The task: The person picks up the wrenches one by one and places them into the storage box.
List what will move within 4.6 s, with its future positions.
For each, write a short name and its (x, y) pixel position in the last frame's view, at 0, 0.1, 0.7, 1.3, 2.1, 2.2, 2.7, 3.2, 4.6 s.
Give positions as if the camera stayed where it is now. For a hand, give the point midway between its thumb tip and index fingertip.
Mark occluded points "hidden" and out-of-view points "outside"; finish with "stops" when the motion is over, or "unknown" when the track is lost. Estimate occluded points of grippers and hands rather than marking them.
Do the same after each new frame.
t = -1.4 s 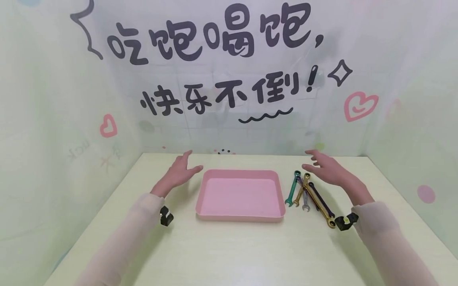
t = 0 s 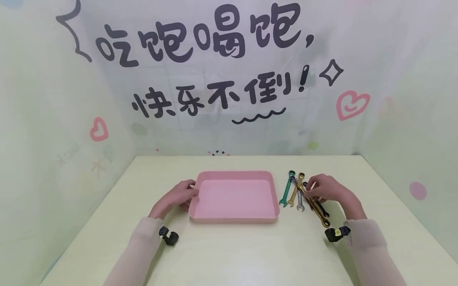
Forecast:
large gold wrench: (313, 205) (313, 205) (313, 205) (314, 203) (316, 193) (315, 191) (311, 190) (307, 189) (294, 187)
right hand: (299, 194) (299, 195) (299, 198) (300, 197) (304, 184) (305, 183) (301, 183) (297, 182) (286, 180)

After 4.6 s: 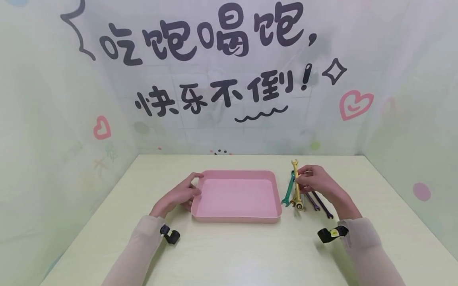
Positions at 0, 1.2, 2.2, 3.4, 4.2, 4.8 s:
large gold wrench: (297, 184) (276, 180) (269, 182) (264, 192) (261, 198) (261, 197)
right hand: (289, 177) (268, 172) (260, 175) (256, 186) (253, 194) (256, 184)

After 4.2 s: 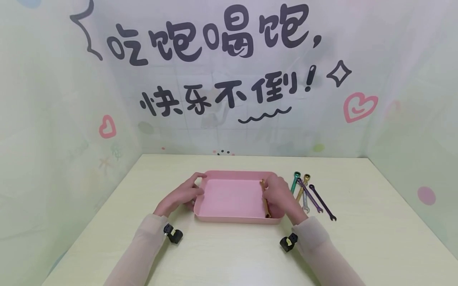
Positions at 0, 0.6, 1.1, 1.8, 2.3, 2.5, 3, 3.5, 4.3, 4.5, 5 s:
purple wrench: (310, 195) (310, 195) (310, 195) (310, 195) (310, 193) (310, 194) (311, 190) (311, 186) (306, 180) (305, 179) (304, 177)
right hand: (257, 194) (261, 185) (280, 173) (300, 185) (300, 193) (300, 192) (302, 190) (301, 185) (297, 179) (295, 177) (294, 174)

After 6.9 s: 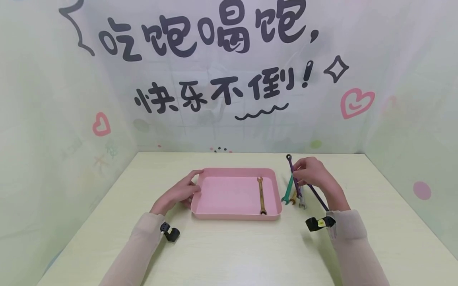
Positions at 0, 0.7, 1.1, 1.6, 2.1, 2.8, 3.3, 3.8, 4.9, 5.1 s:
purple wrench: (294, 176) (287, 175) (282, 175) (273, 175) (264, 178) (254, 191) (254, 196) stops
right hand: (285, 172) (278, 171) (274, 171) (265, 170) (256, 174) (246, 186) (245, 192) (247, 187) (287, 169) (293, 173)

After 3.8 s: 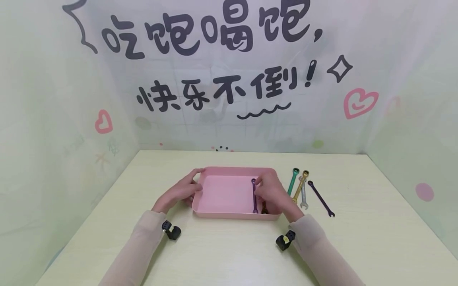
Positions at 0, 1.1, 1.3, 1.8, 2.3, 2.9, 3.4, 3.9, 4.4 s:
dark purple wrench: (321, 199) (321, 199) (321, 199) (321, 199) (321, 198) (322, 197) (323, 194) (316, 185) (309, 178)
right hand: (248, 187) (289, 169) (295, 173) (309, 183) (312, 196) (313, 195) (315, 191) (308, 184) (301, 176)

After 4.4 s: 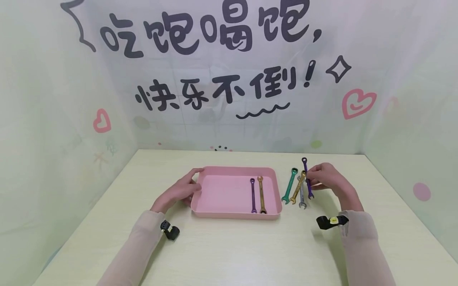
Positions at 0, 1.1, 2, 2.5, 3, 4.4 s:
dark purple wrench: (308, 178) (301, 171) (296, 170) (293, 170) (293, 170) (283, 172)
right hand: (299, 176) (292, 170) (287, 169) (285, 169) (284, 169) (275, 170)

